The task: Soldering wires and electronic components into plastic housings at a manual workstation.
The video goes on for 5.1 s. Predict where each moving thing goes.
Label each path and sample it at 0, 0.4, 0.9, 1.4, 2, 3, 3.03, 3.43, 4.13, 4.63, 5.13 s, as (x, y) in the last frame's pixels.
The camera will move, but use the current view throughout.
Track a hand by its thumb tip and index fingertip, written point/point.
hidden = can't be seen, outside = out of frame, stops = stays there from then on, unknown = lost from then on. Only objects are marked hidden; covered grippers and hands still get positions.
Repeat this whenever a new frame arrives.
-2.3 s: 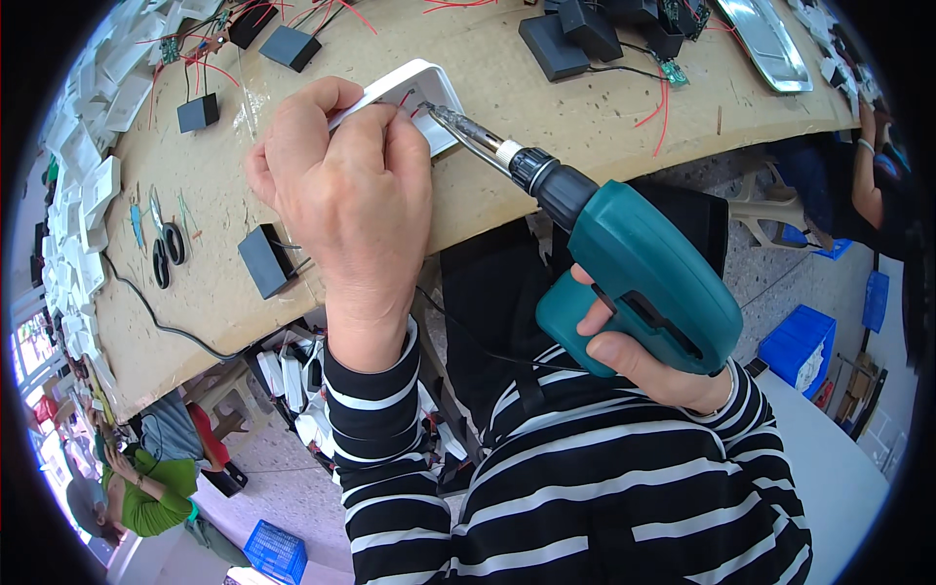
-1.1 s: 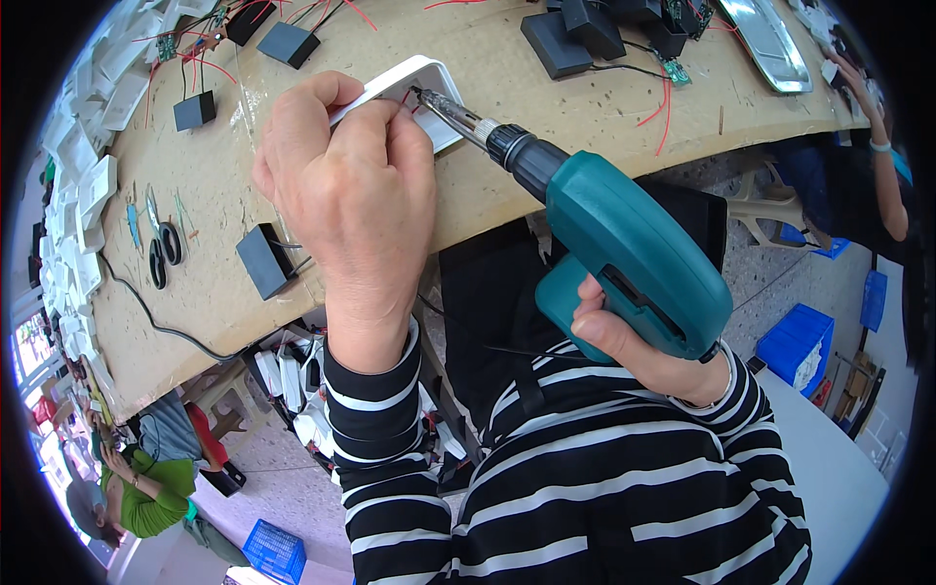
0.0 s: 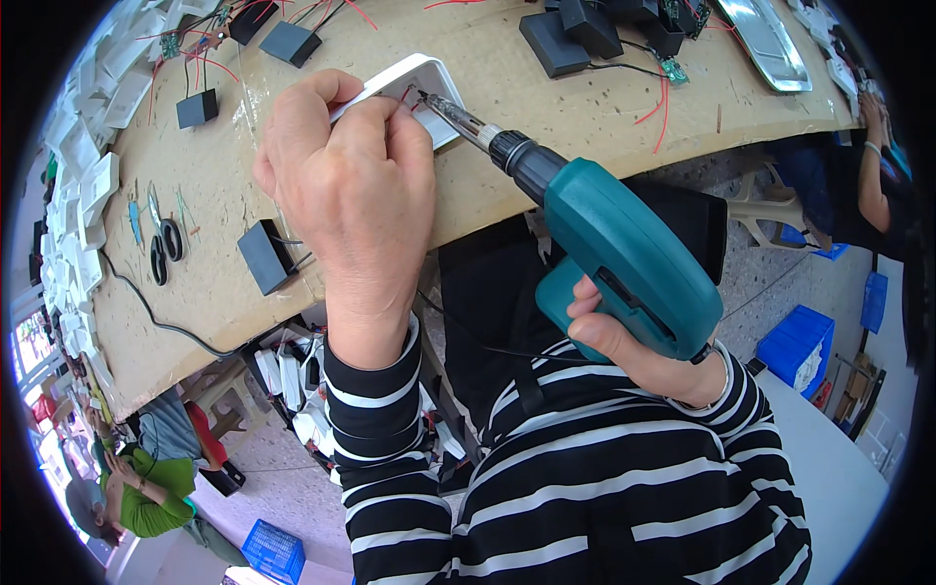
teal soldering gun: (617, 252) (627, 259) (724, 260) (751, 247) (725, 207) (737, 150) (738, 147) (751, 170) (762, 187) (750, 171) (702, 138)
white plastic housing: (399, 110) (401, 109) (401, 122) (184, 224) (356, 460) hidden hidden hidden hidden hidden hidden
black module with circuit board and wires: (268, 256) (268, 256) (262, 268) (234, 333) hidden hidden hidden hidden hidden hidden hidden
white plastic housing: hidden hidden hidden hidden hidden (104, 211) (101, 210) (361, 156) (364, 140) stops
black module with circuit board and wires: hidden hidden hidden hidden hidden (251, 14) (251, 14) (251, 14) (251, 14) hidden (230, 183)
left hand: (394, 115)/(392, 112) (394, 115)/(392, 113) (395, 156)/(362, 113) (229, 295)/(160, 227) (380, 465)/(344, 466) (95, 224)/(93, 220) (90, 225)/(88, 219) (327, 165)/(318, 123) (161, 57)/(180, 61) unknown
right hand: (565, 332)/(589, 251) (570, 338)/(594, 255) (685, 331)/(680, 215) (713, 313)/(712, 200) (706, 265)/(686, 155) (726, 220)/(681, 122) (727, 220)/(682, 123) (740, 243)/(702, 136) (746, 253)/(717, 147) (743, 240)/(709, 140) (717, 229)/(621, 119)

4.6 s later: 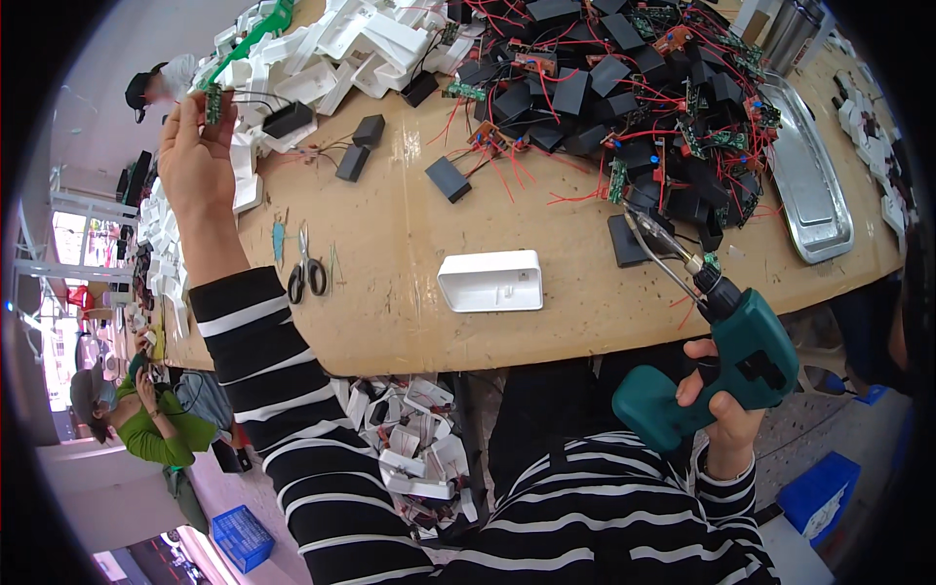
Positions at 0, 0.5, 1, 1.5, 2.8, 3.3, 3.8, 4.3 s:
teal soldering gun: (743, 348) (696, 330) (566, 313) (536, 288) (626, 291) (628, 283) (704, 329) (695, 413)
white plastic housing: (491, 281) (491, 281) (491, 281) (491, 281) (491, 281) (519, 278) (521, 281) (530, 272)
black module with circuit board and wires: (287, 120) (398, 268) (399, 275) (402, 278) (413, 281) (421, 295) (429, 300) (423, 318)
left hand: (196, 95)/(210, 89) (456, 317)/(464, 303) (447, 384)/(430, 364) (452, 338)/(435, 312) (502, 315)/(504, 303) (525, 335)/(523, 323) (537, 352)/(539, 345) (525, 293)/(527, 287)
right hand: (717, 399)/(724, 320) (683, 391)/(655, 305) (561, 376)/(525, 293) (546, 339)/(493, 282) (632, 310)/(586, 266) (638, 300)/(594, 257) (696, 378)/(664, 298) (659, 470)/(668, 398)

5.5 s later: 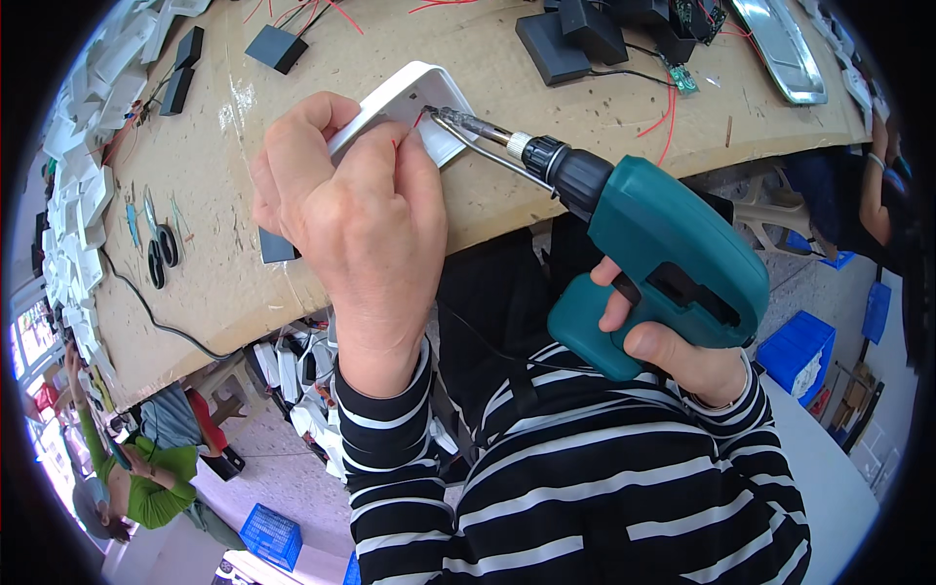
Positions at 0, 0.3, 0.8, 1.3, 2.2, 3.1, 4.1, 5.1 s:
teal soldering gun: (665, 256) (658, 251) (657, 249) (661, 251) (668, 267) (686, 284) (719, 266) (725, 266)
white plastic housing: (402, 120) (403, 119) (404, 120) (403, 119) (405, 119) (406, 120) (391, 145) (404, 128)
left hand: (402, 145)/(400, 137) (404, 144)/(401, 135) (399, 147)/(401, 138) (402, 141)/(398, 135) (402, 144)/(400, 141) (411, 155)/(395, 142) (437, 225)/(414, 193) (405, 160)/(398, 142)
right hand: (616, 338)/(613, 252) (620, 334)/(618, 259) (604, 348)/(613, 264) (602, 350)/(614, 273) (616, 358)/(626, 261) (636, 380)/(640, 290) (697, 354)/(671, 228) (684, 364)/(664, 229)

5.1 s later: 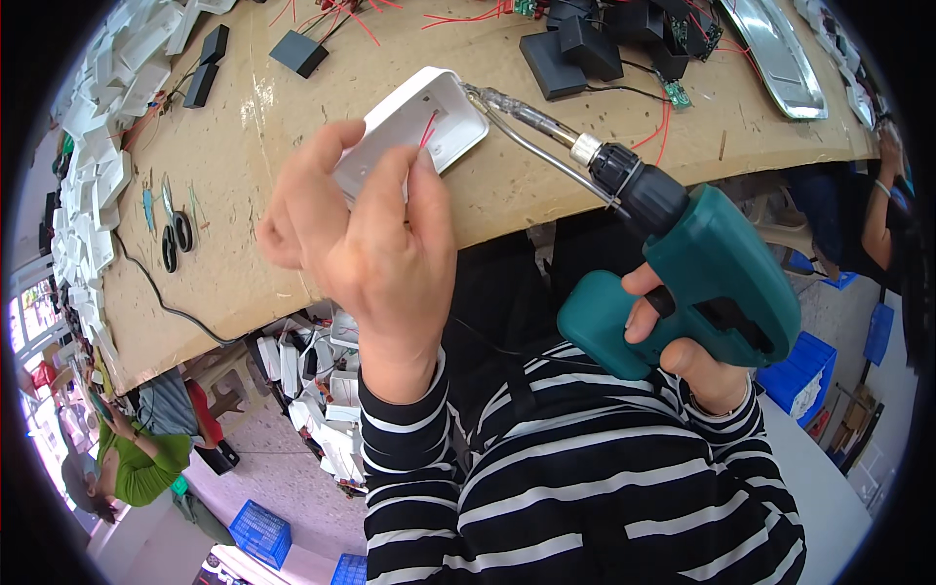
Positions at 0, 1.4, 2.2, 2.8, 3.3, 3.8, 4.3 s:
teal soldering gun: (709, 271) (711, 203) (654, 270) (642, 256) (640, 253) (640, 252) (646, 262)
left hand: (413, 164)/(408, 147) (405, 133)/(404, 121) (405, 130)/(405, 118) (406, 123)/(397, 118) (407, 129)/(406, 118) stops
right hand: (667, 362)/(654, 237) (707, 297)/(638, 176) (595, 344)/(609, 268) (584, 333)/(601, 268) (582, 336)/(601, 257) (579, 337)/(604, 253) (586, 343)/(604, 290)

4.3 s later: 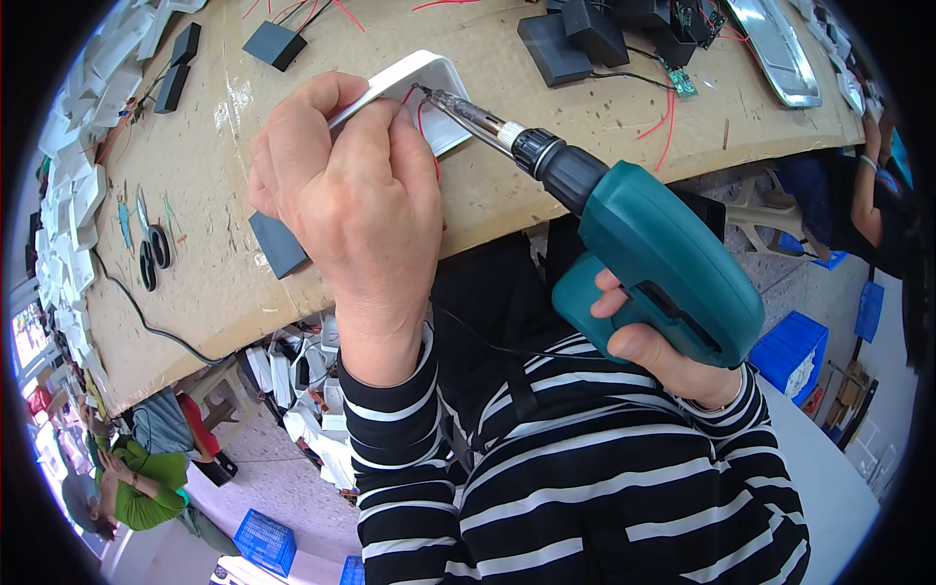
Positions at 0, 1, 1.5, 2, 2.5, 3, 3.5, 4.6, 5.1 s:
teal soldering gun: (658, 259) (724, 276) (748, 281) (729, 258) (728, 219) (732, 158) (720, 137) (715, 66) (754, 69)
white plastic housing: (402, 108) (395, 127) (258, 234) (312, 459) hidden hidden hidden hidden hidden
black module with circuit board and wires: (278, 244) (264, 251) (323, 429) (345, 471) hidden hidden hidden hidden hidden
black module with circuit board and wires: (170, 88) (170, 88) (170, 88) (170, 88) (170, 88) (170, 88) (239, 102) (264, 126) (264, 126)
bunch of white plastic housings: hidden hidden hidden hidden (119, 58) (119, 58) (119, 58) (136, 80) (153, 89)
left hand: (396, 119)/(395, 112) (417, 153)/(329, 83) (215, 258)/(204, 236) (302, 470)/(294, 459) (336, 468)/(313, 454) (130, 147)/(152, 158) (211, 30)/(223, 29) (62, 153)/(66, 164) (114, 77)/(130, 87)
right hand: (598, 346)/(614, 289) (672, 376)/(664, 248) (711, 358)/(705, 236) (700, 336)/(686, 214) (714, 301)/(678, 179) (742, 250)/(668, 137) (728, 214)/(665, 123) (753, 109)/(692, 71) (779, 131)/(716, 75)

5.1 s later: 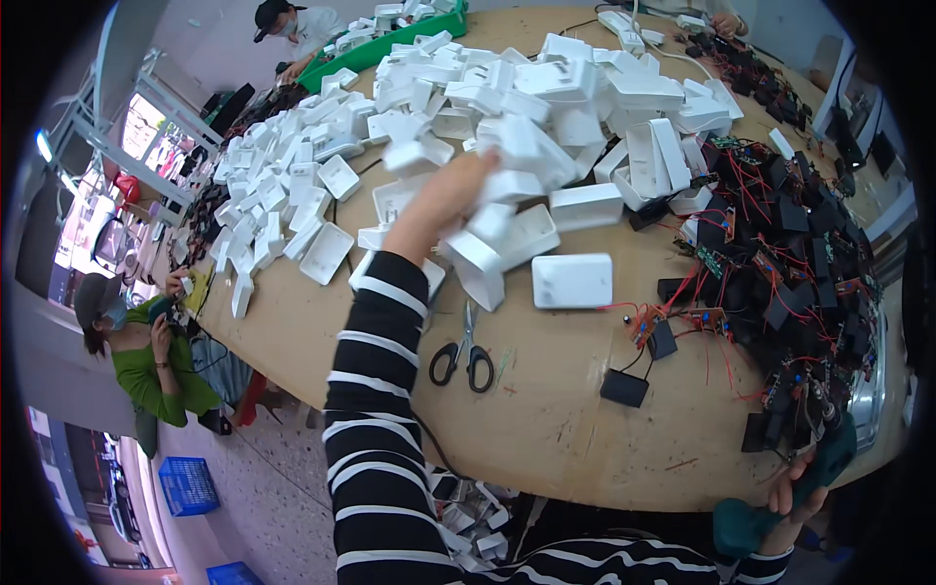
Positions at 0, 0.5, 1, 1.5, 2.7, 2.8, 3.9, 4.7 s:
teal soldering gun: (826, 453) (821, 442) (825, 432) (823, 428) (823, 480) (822, 480) (797, 535) (794, 531)
white plastic housing: hidden hidden hidden hidden (509, 218) (517, 222) (681, 429) (686, 435)
bunch of white plastic housings: (505, 197) (578, 316) stops
left hand: (495, 155)/(483, 166) (437, 172)/(419, 148) (333, 197)/(326, 191) (317, 175)/(272, 164) (505, 263)/(478, 209) (511, 266)/(482, 208) (666, 445)/(659, 418) (681, 428)/(680, 398)
right hand: (816, 489)/(808, 452) (816, 479)/(805, 437) (812, 467)/(804, 435) (814, 460)/(807, 431) (812, 517)/(807, 470) (813, 519)/(807, 472) (789, 569)/(779, 528) (787, 563)/(773, 528)

